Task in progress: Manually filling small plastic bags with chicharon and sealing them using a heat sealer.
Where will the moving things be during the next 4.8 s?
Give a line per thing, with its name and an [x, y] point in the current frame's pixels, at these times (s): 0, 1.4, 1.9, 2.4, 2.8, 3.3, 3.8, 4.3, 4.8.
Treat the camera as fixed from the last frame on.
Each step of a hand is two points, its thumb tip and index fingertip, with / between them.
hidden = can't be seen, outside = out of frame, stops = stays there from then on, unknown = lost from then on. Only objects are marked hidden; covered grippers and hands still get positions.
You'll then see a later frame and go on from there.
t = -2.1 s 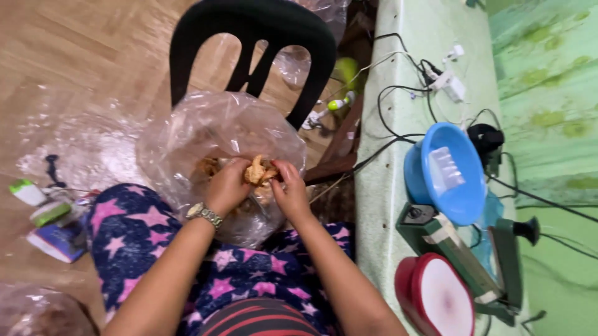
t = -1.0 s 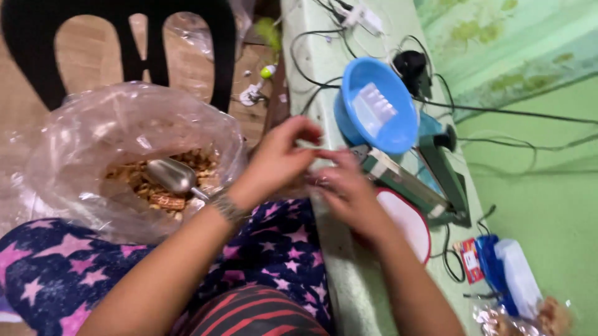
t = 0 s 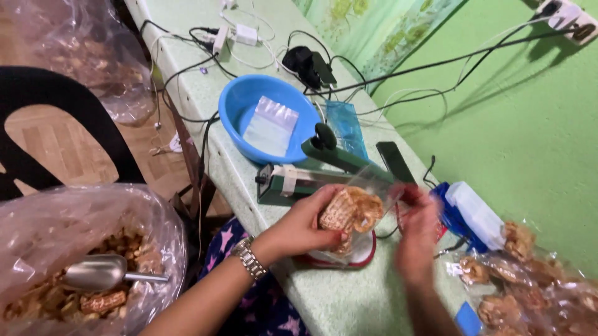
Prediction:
small clear bag of chicharon: [352, 211] [365, 214] [366, 212] [322, 207] [295, 191] [310, 187] [348, 208] [360, 207] [378, 216]
left hand: [343, 237]/[352, 192] [364, 197]/[370, 192] [370, 191]/[376, 190] [288, 179]/[285, 178] [253, 178]/[250, 179] [310, 182]/[293, 147] [353, 195]/[347, 169] [366, 213]/[358, 174] [367, 229]/[375, 189]
right hand: [420, 212]/[403, 188] [375, 206]/[377, 202] [394, 199]/[396, 194] [332, 172]/[339, 170] [287, 146]/[287, 144] [319, 161]/[326, 162] [379, 194]/[382, 198] [396, 200]/[398, 201] [417, 218]/[406, 212]

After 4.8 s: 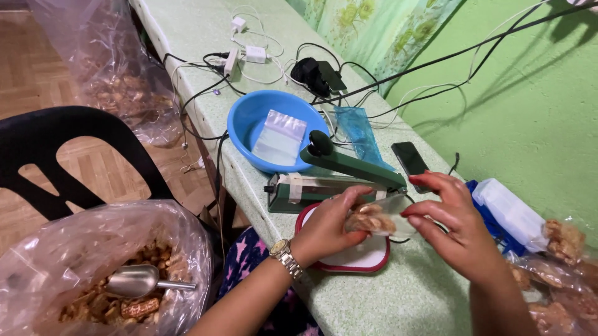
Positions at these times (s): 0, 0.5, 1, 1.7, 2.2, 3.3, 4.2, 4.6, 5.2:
small clear bag of chicharon: [376, 219] [374, 213] [374, 208] [366, 212] [358, 213] [366, 221] [365, 221] [337, 219] [315, 212]
left hand: [367, 233]/[372, 193] [362, 228]/[360, 203] [363, 225]/[361, 204] [366, 231]/[367, 199] [364, 240]/[364, 194] [367, 199]/[368, 192] [363, 201]/[359, 199] [308, 195]/[306, 194] [275, 186]/[270, 188]
right hand: [414, 219]/[403, 214] [396, 220]/[398, 215] [406, 210]/[414, 198] [385, 215]/[379, 211] [376, 203]/[373, 199] [402, 216]/[402, 186] [398, 209]/[399, 201] [351, 189]/[358, 186] [313, 156]/[311, 161]

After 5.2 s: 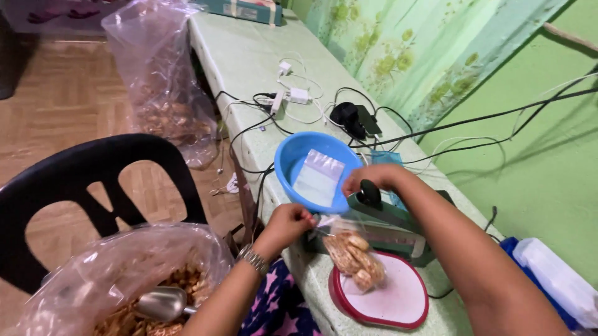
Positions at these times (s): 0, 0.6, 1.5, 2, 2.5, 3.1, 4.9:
small clear bag of chicharon: [352, 254] [379, 268] [379, 266] [379, 263] [378, 265] [378, 268] outside
green heat sealer: [378, 227] [371, 231] [368, 212] [369, 214] [379, 232] [370, 232] [370, 232]
left hand: [316, 224]/[311, 225] [351, 211]/[352, 209] [386, 170]/[377, 182] [384, 167]/[378, 180] [401, 170]/[384, 173] [375, 264]/[357, 244] [324, 192]/[329, 180]
right hand: [353, 197]/[351, 202] [386, 218]/[380, 221] [373, 205]/[372, 211] [373, 201]/[373, 204] [379, 205]/[376, 202] [386, 264]/[382, 265] outside

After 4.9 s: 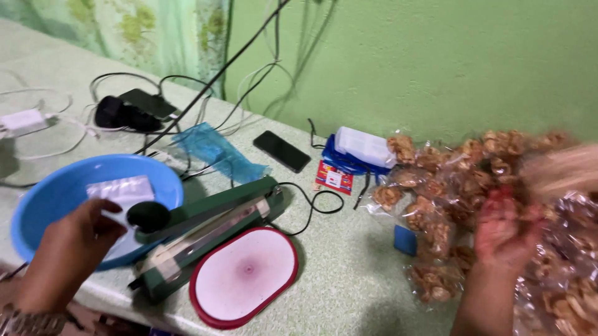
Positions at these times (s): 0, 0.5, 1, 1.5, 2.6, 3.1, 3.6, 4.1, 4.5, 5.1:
small clear bag of chicharon: [121, 207] [113, 221] outside outside outside outside outside outside outside outside
large open plastic bag of chicharon: [23, 322] [23, 322] [23, 322] [23, 322] outside outside outside outside outside outside
left hand: [120, 234]/[118, 215] [112, 203]/[113, 193] outside outside outside outside outside outside outside outside
right hand: [524, 216]/[520, 196] [428, 208]/[408, 196] [262, 312]/[248, 291] outside outside outside outside outside outside outside

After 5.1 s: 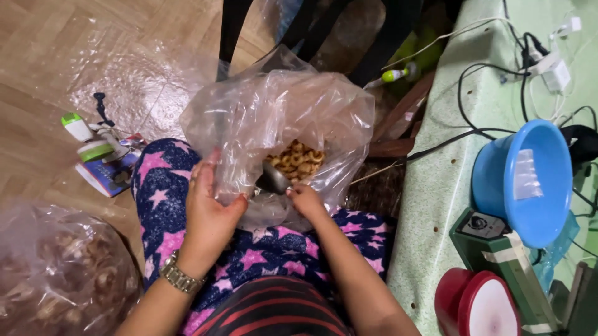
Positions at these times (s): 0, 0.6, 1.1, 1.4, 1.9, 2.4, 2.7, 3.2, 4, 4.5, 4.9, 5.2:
small clear bag of chicharon: [213, 135] [207, 134] [203, 134] [201, 133] [200, 141] [190, 164] [298, 171] [292, 152] [299, 156] [297, 160] [291, 167] [293, 178]
metal scoop: [274, 179] [265, 179] [276, 172] [272, 166] [270, 167] [279, 166] [309, 183] [319, 182] [330, 169] [319, 170] [324, 174] [302, 168]
left hand: [245, 200]/[217, 151] [236, 201]/[208, 152] [231, 201]/[204, 154] [231, 203]/[203, 154] [238, 206]/[205, 158] [179, 228]/[189, 186] [281, 194]/[304, 175] [291, 163]/[291, 151] [301, 176]/[310, 150] [299, 173]/[305, 147] [287, 168]/[293, 151] [299, 172]/[316, 164]
right hand: [286, 191]/[290, 192] [279, 195]/[282, 199] [285, 185]/[292, 185] [278, 181]/[283, 177] [274, 177]/[278, 167] [289, 187]/[294, 178] [313, 211]/[320, 202] [329, 220]/[337, 208] [362, 202]/[362, 186] [345, 198]/[344, 188] [344, 196]/[345, 186] [298, 188]/[303, 165]

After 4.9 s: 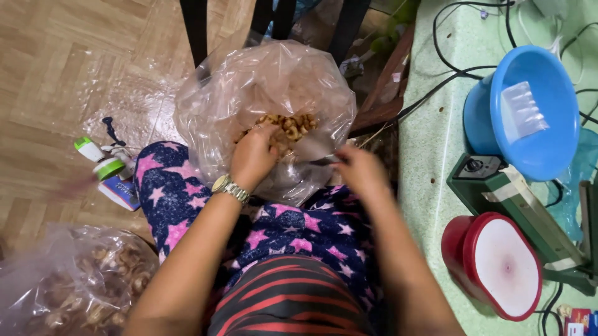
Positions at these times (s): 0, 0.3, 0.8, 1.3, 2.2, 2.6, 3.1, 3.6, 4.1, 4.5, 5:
small clear bag of chicharon: [277, 146] [279, 155] [454, 206] [580, 299] [415, 229] [374, 225] [364, 227] [362, 238] [377, 263] [441, 256] outside
metal scoop: [316, 149] [295, 149] [268, 149] stops
left hand: [273, 147]/[277, 131] [274, 144]/[291, 135] [454, 199]/[469, 151] [549, 326]/[592, 281] [385, 241]/[400, 214] [367, 242]/[383, 213] [347, 249]/[368, 220] [359, 244]/[371, 229] [362, 271]/[373, 249] [438, 275]/[456, 242] [569, 293]/outside
right hand: [333, 166]/[334, 156] [291, 166]/[293, 144] [499, 200]/[505, 201] outside [421, 240]/[427, 231] [468, 213]/[455, 213] [418, 212]/[409, 211] [408, 239]/[396, 238] [403, 286]/[392, 279] [457, 281]/[466, 273] outside

